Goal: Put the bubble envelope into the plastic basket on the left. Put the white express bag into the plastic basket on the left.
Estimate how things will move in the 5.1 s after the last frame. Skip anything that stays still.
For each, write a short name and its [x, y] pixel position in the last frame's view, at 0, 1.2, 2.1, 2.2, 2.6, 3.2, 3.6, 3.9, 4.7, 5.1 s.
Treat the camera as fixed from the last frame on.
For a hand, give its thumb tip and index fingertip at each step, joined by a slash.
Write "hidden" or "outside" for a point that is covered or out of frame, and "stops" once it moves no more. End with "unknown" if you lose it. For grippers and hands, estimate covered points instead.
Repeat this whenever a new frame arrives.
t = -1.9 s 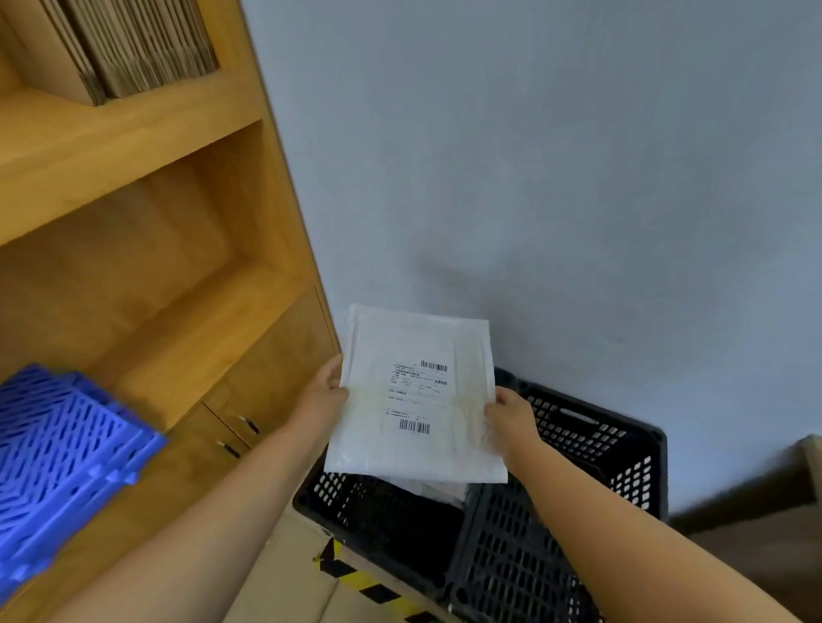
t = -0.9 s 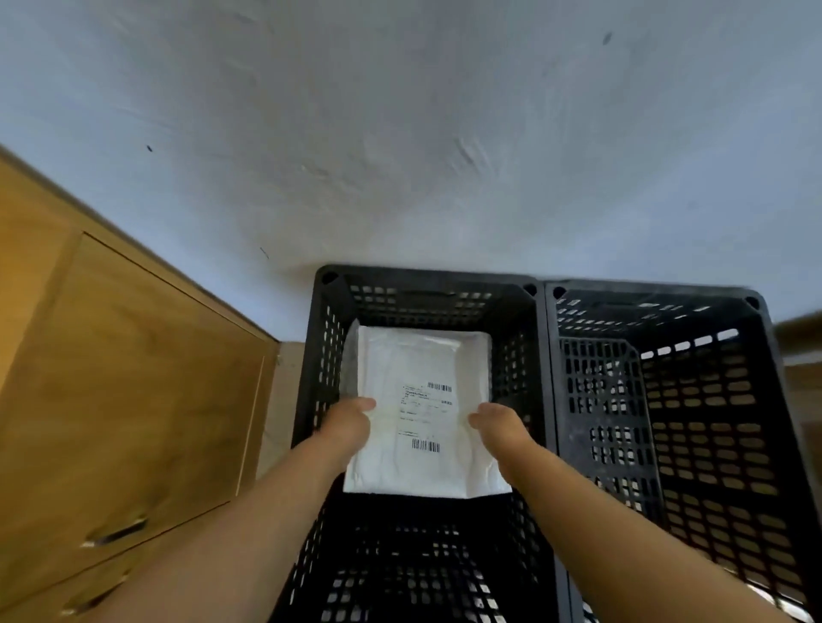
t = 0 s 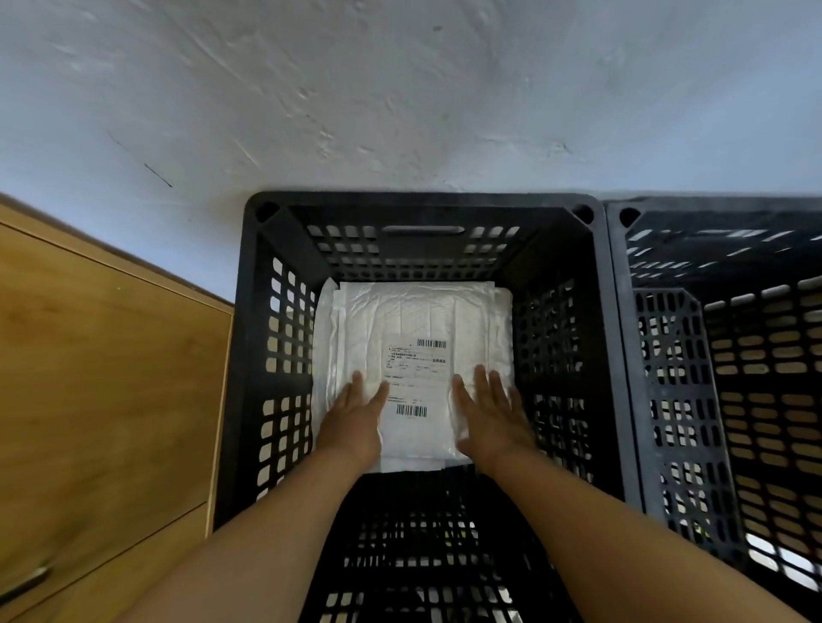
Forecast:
white bubble envelope: [416, 372] [449, 412] [449, 412] [449, 412] [449, 412] [449, 412] [449, 412] [449, 412] [449, 412] hidden

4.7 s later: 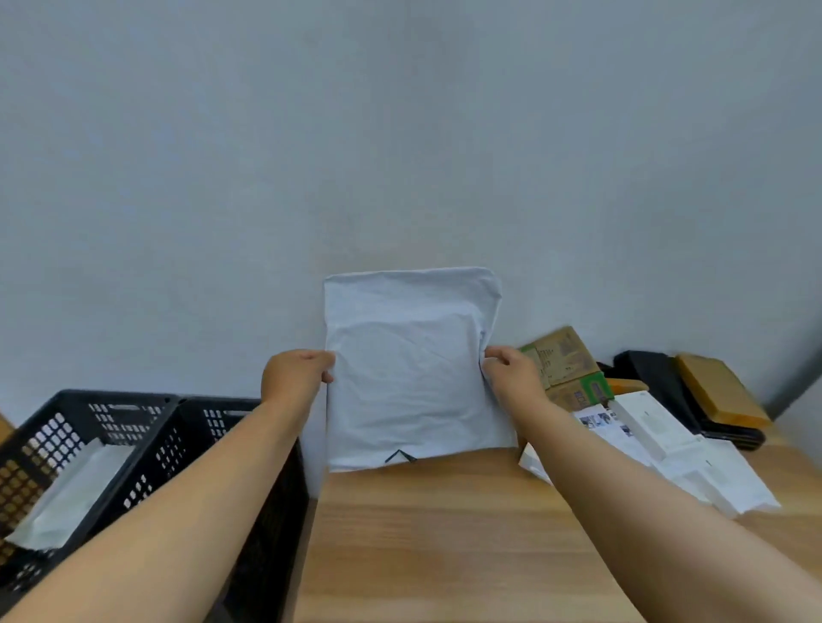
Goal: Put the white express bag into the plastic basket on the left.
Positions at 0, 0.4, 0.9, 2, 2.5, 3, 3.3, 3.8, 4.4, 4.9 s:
white plastic express bag: [411, 367] [427, 250] [435, 256] [440, 275] [463, 261] [461, 259] [414, 275] [193, 322] outside outside
left hand: [331, 355]/[335, 365] [328, 249]/[336, 251] [329, 239]/[332, 231] [391, 244]/[379, 250] [419, 232]/[409, 239] [401, 238]/[398, 239] [352, 266]/[349, 264] [86, 327]/[68, 330] outside outside
right hand: [491, 362]/[479, 353] [524, 270]/[510, 257] [546, 239]/[513, 252] [477, 204]/[489, 179] [497, 186]/[514, 164] [513, 250]/[546, 238] [479, 260]/[482, 271] [288, 282]/[298, 298] outside outside

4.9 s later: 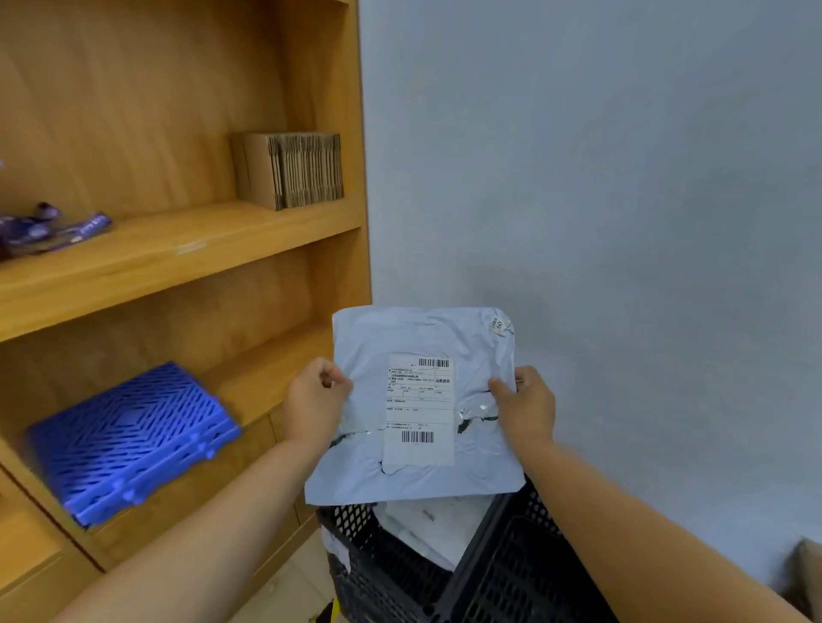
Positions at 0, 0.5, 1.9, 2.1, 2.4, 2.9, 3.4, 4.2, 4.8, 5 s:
white plastic express bag: [419, 405] [429, 369] [439, 490] [439, 490] [438, 494] [437, 494] [453, 490] stops
left hand: [349, 380]/[342, 383] [381, 351]/[391, 347] [416, 469]/[421, 465] [416, 475]/[428, 457] [417, 508]/[429, 472] [409, 498]/[429, 472] [424, 455]/[437, 435] [556, 499]/[577, 485] outside outside
right hand: [495, 379]/[506, 389] [485, 369]/[488, 372] [466, 500]/[466, 497] [461, 503]/[476, 494] [430, 524]/[460, 492] [435, 523]/[458, 490] [462, 464]/[473, 437] [622, 588]/[682, 557] outside outside

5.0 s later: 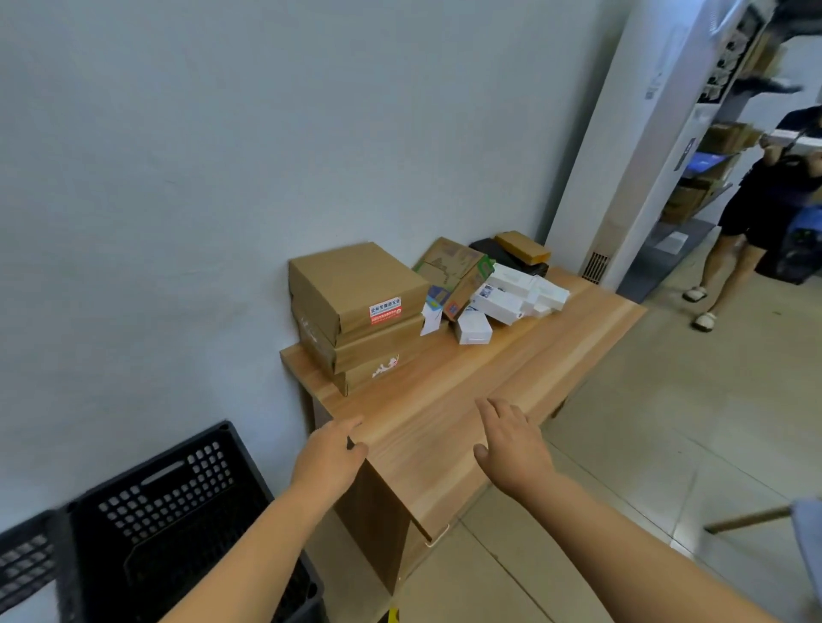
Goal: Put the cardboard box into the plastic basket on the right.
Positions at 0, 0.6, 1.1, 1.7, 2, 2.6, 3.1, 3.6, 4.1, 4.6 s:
cardboard box with red sticker: [357, 288] [357, 288] [359, 283] [368, 283] [375, 242] [380, 123] [385, 101] [393, 125] [381, 118] [362, 103]
left hand: [365, 436]/[363, 407] [362, 301]/[351, 287] [353, 297]/[321, 285] [374, 289]/[355, 296] [385, 249]/[354, 251] [376, 158]/[360, 107] [355, 101]/[344, 87] [363, 82]/[375, 104] [365, 131]/[362, 89] [390, 128]/[332, 147]
right hand: [476, 438]/[476, 392] [464, 318]/[460, 292] [414, 274]/[414, 273] [419, 267]/[422, 277] [434, 235]/[433, 236] [453, 149]/[443, 126] [461, 106]/[442, 120] [464, 119]/[449, 114] [454, 129]/[436, 126] [428, 138]/[417, 145]

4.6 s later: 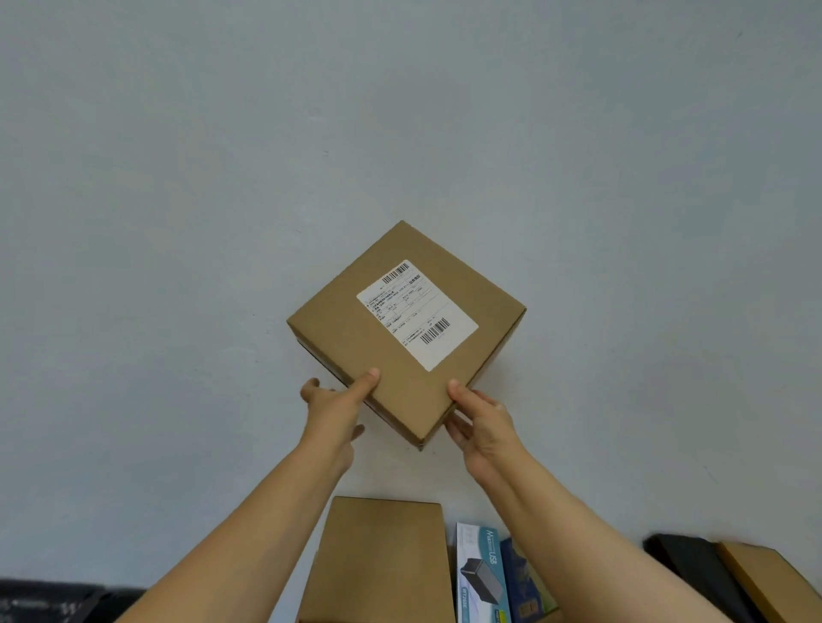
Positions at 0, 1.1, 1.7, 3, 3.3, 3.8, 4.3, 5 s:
cardboard box with red sticker: [408, 330] [377, 383] [66, 508] outside outside outside outside outside
left hand: [374, 369]/[321, 374] [303, 405]/[287, 382] outside outside outside outside outside outside
right hand: [444, 386]/[454, 388] [452, 447]/[456, 419] [158, 594]/[181, 544] outside outside outside outside outside

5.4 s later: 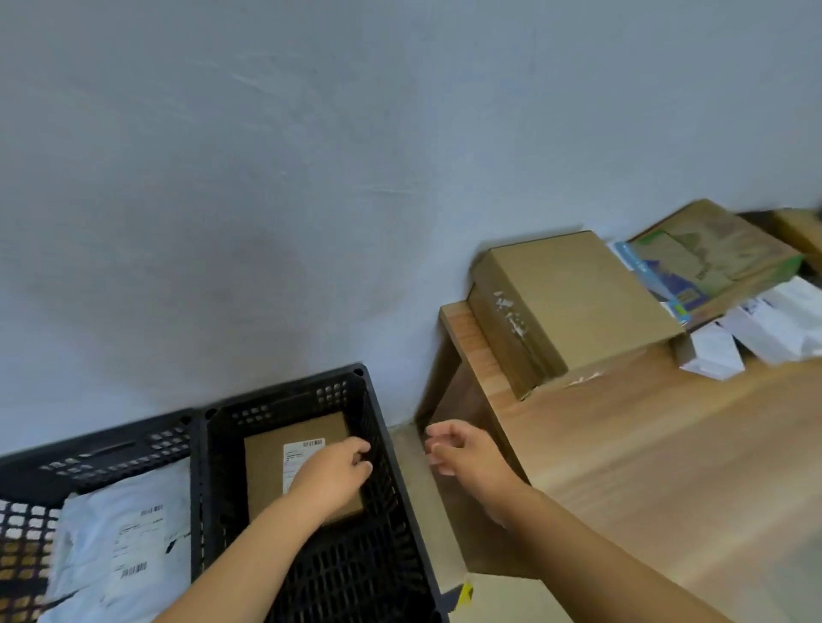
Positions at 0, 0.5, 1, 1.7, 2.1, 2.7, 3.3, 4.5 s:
plain cardboard box: [575, 306] [575, 306] [575, 306] [571, 306] [612, 237] outside outside [786, 74]
left hand: [370, 455]/[373, 437] [571, 428]/[547, 403] [591, 359]/[548, 341] [586, 339]/[549, 330] [650, 299]/[577, 262] outside outside outside
right hand: [433, 449]/[423, 435] [701, 447]/[690, 438] [725, 372]/[709, 353] [667, 312]/[655, 304] [736, 248]/[713, 242] outside outside outside

